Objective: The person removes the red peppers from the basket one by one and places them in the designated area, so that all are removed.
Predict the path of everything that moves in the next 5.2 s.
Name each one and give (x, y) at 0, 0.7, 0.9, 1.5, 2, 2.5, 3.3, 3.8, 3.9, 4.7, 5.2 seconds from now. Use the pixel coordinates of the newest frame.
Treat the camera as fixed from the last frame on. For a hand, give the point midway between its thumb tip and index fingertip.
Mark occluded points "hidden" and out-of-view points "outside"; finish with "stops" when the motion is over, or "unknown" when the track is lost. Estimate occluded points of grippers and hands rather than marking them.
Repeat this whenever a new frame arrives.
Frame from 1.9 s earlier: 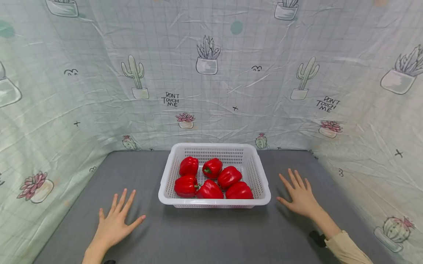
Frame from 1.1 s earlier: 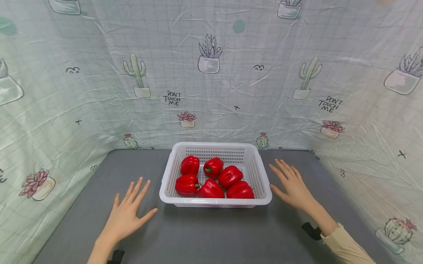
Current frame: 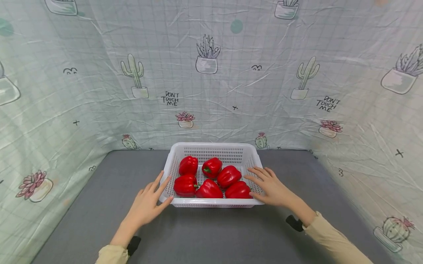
red bell pepper: (239, 191) (239, 191) (239, 191) (239, 190) (240, 187) (244, 182) (252, 176) (256, 172) (257, 172) (269, 162) (273, 157)
right hand: (247, 187) (242, 189) (241, 190) (240, 191) (239, 187) (239, 184) (246, 178) (253, 173) (254, 174) (266, 162) (271, 157)

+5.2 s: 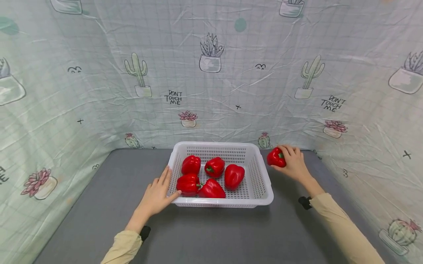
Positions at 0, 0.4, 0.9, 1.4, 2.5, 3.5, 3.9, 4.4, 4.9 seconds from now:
right hand: (274, 157) (276, 155) (277, 155) (275, 156) (273, 157) (261, 156) (251, 161) (240, 170) (237, 176)

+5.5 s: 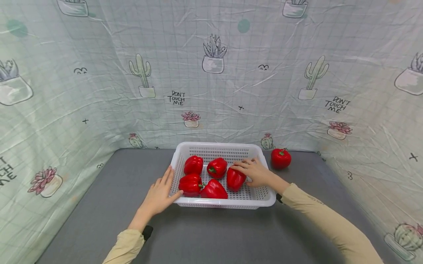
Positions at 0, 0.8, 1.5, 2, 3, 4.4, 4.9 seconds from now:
red bell pepper: (236, 177) (235, 177) (238, 177) (242, 176) (252, 171) (274, 168) (286, 165)
right hand: (237, 177) (237, 177) (237, 178) (239, 177) (247, 175) (271, 169) (284, 165)

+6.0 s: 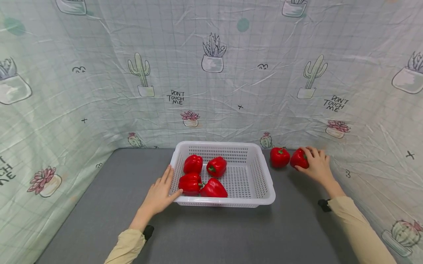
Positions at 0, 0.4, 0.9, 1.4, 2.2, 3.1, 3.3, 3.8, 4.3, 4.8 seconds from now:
right hand: (299, 158) (302, 157) (301, 158) (296, 159) (296, 158) (297, 159) (298, 159) (297, 160) (290, 157) (274, 157)

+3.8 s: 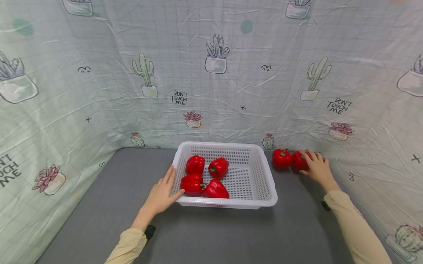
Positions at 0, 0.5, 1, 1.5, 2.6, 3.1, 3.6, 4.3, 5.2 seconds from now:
right hand: (300, 162) (292, 159) (276, 159) (262, 154) (219, 149) (217, 158) (214, 169) (215, 171) (218, 170)

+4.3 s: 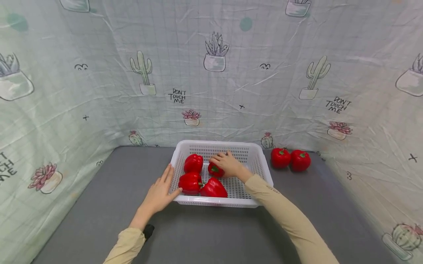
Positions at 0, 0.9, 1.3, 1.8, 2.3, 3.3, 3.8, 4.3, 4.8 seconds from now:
red bell pepper: (217, 168) (221, 168) (222, 167) (222, 163) (231, 162) (268, 164) (282, 164) (288, 167) (287, 168)
right hand: (213, 170) (216, 169) (217, 168) (218, 164) (226, 163) (263, 165) (278, 163) (283, 168) (283, 169)

